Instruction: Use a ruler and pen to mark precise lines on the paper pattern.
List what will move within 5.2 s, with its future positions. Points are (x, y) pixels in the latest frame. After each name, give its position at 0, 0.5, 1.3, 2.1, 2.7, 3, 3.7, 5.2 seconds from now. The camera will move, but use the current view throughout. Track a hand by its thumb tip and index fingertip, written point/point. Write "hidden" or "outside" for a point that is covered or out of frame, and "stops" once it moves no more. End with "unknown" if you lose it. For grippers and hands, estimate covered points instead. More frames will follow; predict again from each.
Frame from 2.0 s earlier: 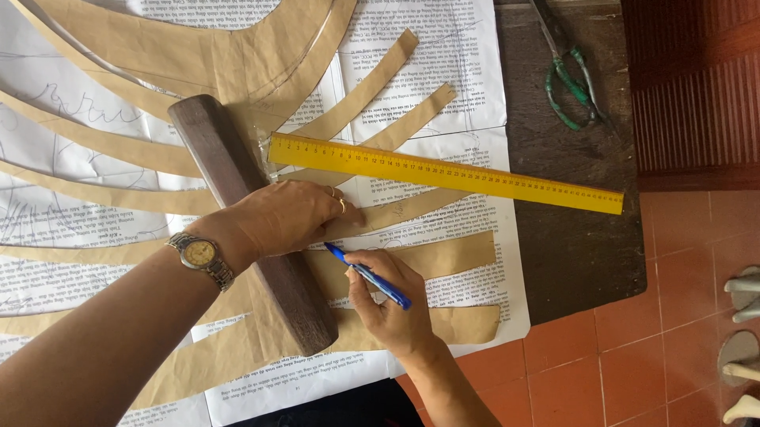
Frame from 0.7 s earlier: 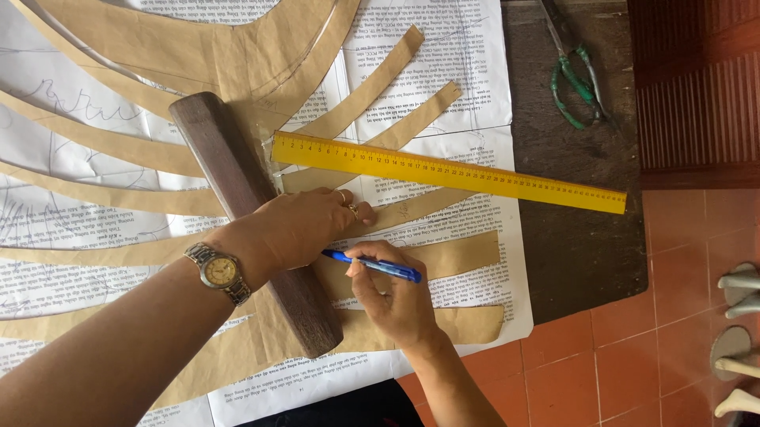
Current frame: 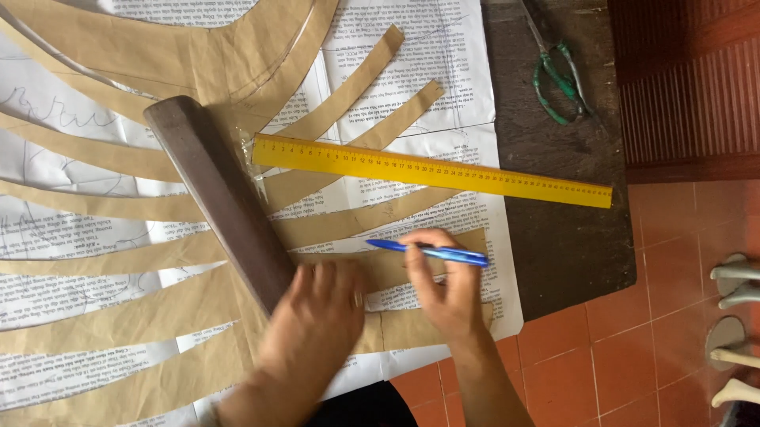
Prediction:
blue ballpoint pen: (427, 251) (381, 256) (445, 248) (511, 237) (554, 228) (568, 236) (562, 256) (396, 347)
left hand: (343, 297)/(346, 278) (383, 331)/(379, 290) (408, 333)/(405, 287) (446, 324)/(443, 281) (463, 313)/(466, 269) (450, 301)/(469, 268) (473, 312)/(489, 258) (337, 266)/(406, 270)
right hand: (409, 252)/(400, 245) (364, 256)/(360, 252) (427, 248)/(421, 246) (495, 237)/(488, 235) (537, 230)/(530, 225) (552, 236)/(544, 231) (548, 248)/(542, 240) (383, 343)/(384, 331)

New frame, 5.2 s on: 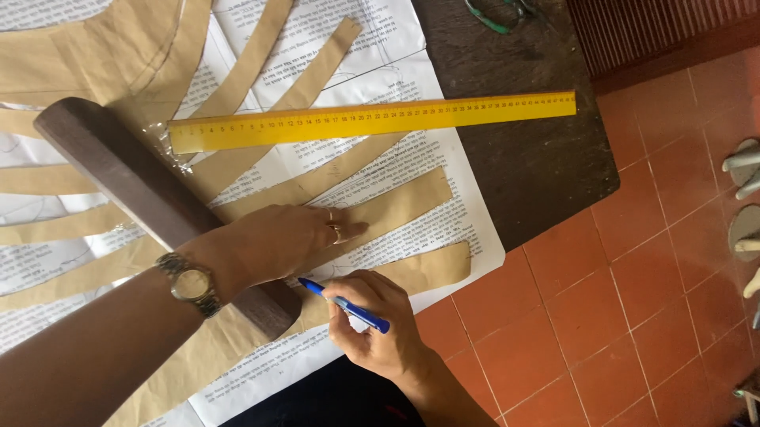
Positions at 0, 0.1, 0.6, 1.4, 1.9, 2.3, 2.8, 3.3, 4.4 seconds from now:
blue ballpoint pen: (344, 305) (337, 306) (327, 303) (409, 263) (463, 236) (468, 228) (518, 203) (538, 217) (294, 238)
dark wooden block weight: (166, 213) (166, 213) (166, 213) (166, 213) (166, 213) (166, 213) (166, 213) (166, 213) (174, 227)
left hand: (292, 242)/(364, 230) (304, 244)/(363, 227) (311, 241)/(377, 216) (321, 243)/(382, 224) (344, 227)/(378, 229) (379, 211)/(408, 211) (401, 218)/(416, 218) (387, 212)/(404, 211) (167, 250)/(206, 241)
right hand: (331, 304)/(327, 292) (325, 305)/(321, 295) (316, 303)/(310, 294) (398, 263)/(389, 253) (448, 238)/(441, 231) (454, 231)/(450, 223) (505, 204)/(500, 197) (529, 211)/(523, 203) (281, 271)/(265, 240)

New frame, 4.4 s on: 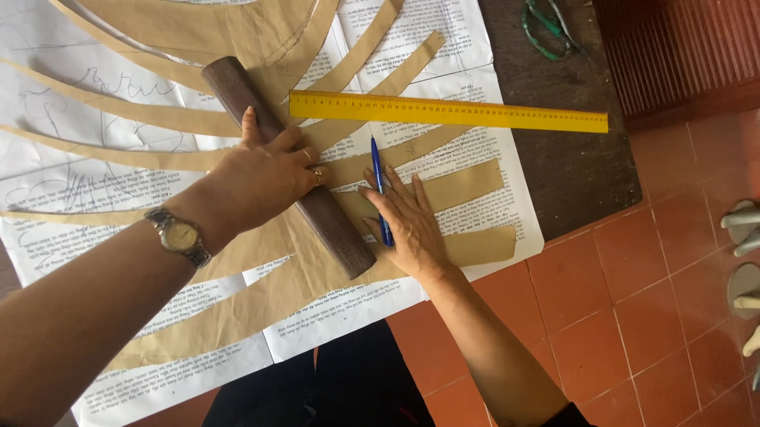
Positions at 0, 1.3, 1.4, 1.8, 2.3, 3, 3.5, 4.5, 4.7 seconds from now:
blue ballpoint pen: (380, 192) (425, 211) (430, 217) (397, 244) (397, 240) (406, 238) (395, 239) (466, 231) (495, 225)
left hand: (280, 186)/(306, 186) (376, 290)/(388, 263) (339, 224)/(329, 218) (345, 219)/(358, 228) (346, 220)/(359, 231) (395, 294)/(380, 260) (420, 301)/(402, 253) (422, 283)/(433, 244) (423, 281)/(435, 245)
right hand: (363, 221)/(358, 189) (419, 218)/(399, 202) (407, 227)/(402, 214) (385, 249)/(379, 243) (385, 246)/(379, 235) (400, 244)/(387, 238) (386, 245)/(376, 239) (454, 235)/(445, 232) (486, 230)/(475, 227)

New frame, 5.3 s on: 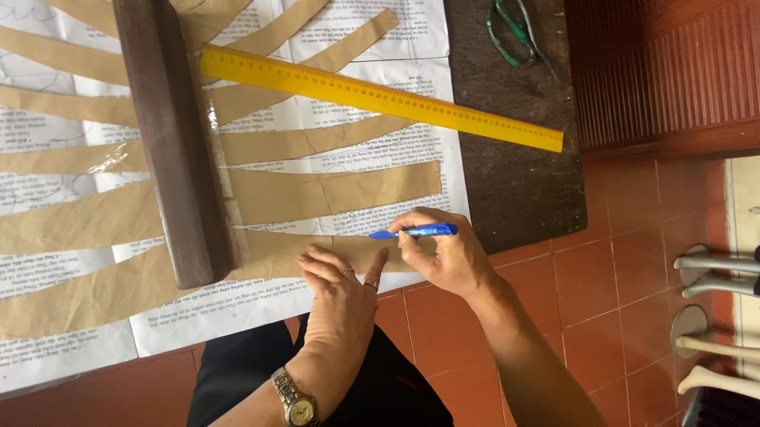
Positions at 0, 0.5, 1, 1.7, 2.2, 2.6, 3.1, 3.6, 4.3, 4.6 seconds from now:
blue ballpoint pen: (413, 232) (450, 233) (456, 234) (426, 234) (499, 235) (513, 250) (508, 254) (507, 261) (505, 271) (508, 280)
left hand: (373, 295)/(389, 251) (368, 283)/(388, 249) (381, 281)/(409, 249) (393, 283)/(375, 258) (410, 292)/(433, 240) (405, 291)/(436, 235) (415, 304)/(430, 237) (419, 300)/(434, 236) (431, 256)/(423, 264) (433, 265)/(423, 260)
right hand: (401, 235)/(392, 229) (436, 236)/(429, 234) (440, 236)/(433, 232) (415, 237)/(405, 234) (485, 237)/(475, 233) (500, 251)/(490, 245) (496, 253)/(487, 248) (494, 259)/(485, 256) (482, 265)/(484, 258) (485, 269)/(479, 262)

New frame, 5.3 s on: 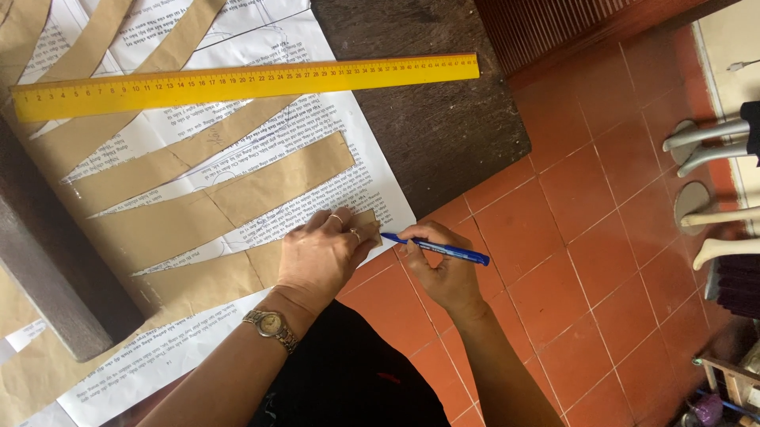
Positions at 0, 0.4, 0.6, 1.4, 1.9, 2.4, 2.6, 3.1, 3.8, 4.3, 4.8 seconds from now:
blue ballpoint pen: (436, 247) (436, 248) (435, 248) (448, 233) (413, 58) (396, 58) (402, 69) (303, 296) (414, 366) (387, 326) (401, 328)
yellow ruler: (252, 83) (252, 83) (252, 83) (252, 83) (241, 88) (240, 84) (234, 83) (386, 104) outside (87, 402) outside
left hand: (372, 243)/(371, 236) (371, 244)/(371, 235) (370, 243)/(370, 235) (363, 257)/(362, 254) (146, 425)/(134, 396) outside outside/(87, 426) (257, 417)/(204, 344) outside outside outside
right hand: (409, 241)/(401, 235) (410, 245)/(401, 239) (409, 244)/(400, 240) (420, 225)/(407, 211) (381, 94)/(389, 40) (382, 95)/(376, 57) (378, 85)/(384, 75) (264, 306)/(269, 245) (386, 337)/(405, 326) (357, 299)/(375, 283) (368, 310)/(381, 295)

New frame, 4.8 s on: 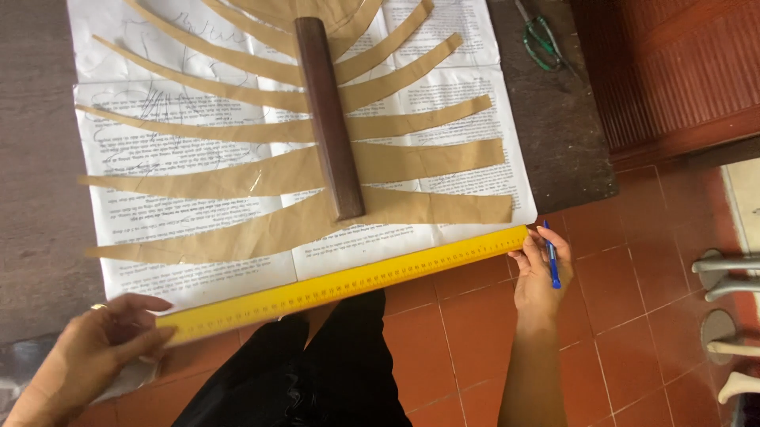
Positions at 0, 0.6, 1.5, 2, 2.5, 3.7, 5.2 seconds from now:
blue ballpoint pen: (551, 255) (566, 247) (542, 226) (539, 227) (539, 230) (522, 225) (521, 227)
yellow ruler: (344, 283) (368, 295) (342, 237) (344, 235) (342, 235) (350, 232) (338, 232)
left hand: (171, 333)/(173, 318) (237, 352)/(222, 362) (230, 277)/(226, 236) (232, 273)/(234, 235) (231, 270)/(235, 233) (209, 250)/(206, 224) (171, 249)/(167, 257)
right hand: (525, 240)/(539, 230) (536, 231)/(554, 220) (525, 208)/(527, 204) (527, 212)/(524, 204) (527, 215)/(525, 208) (518, 217)/(512, 212) (518, 220)/(509, 213)

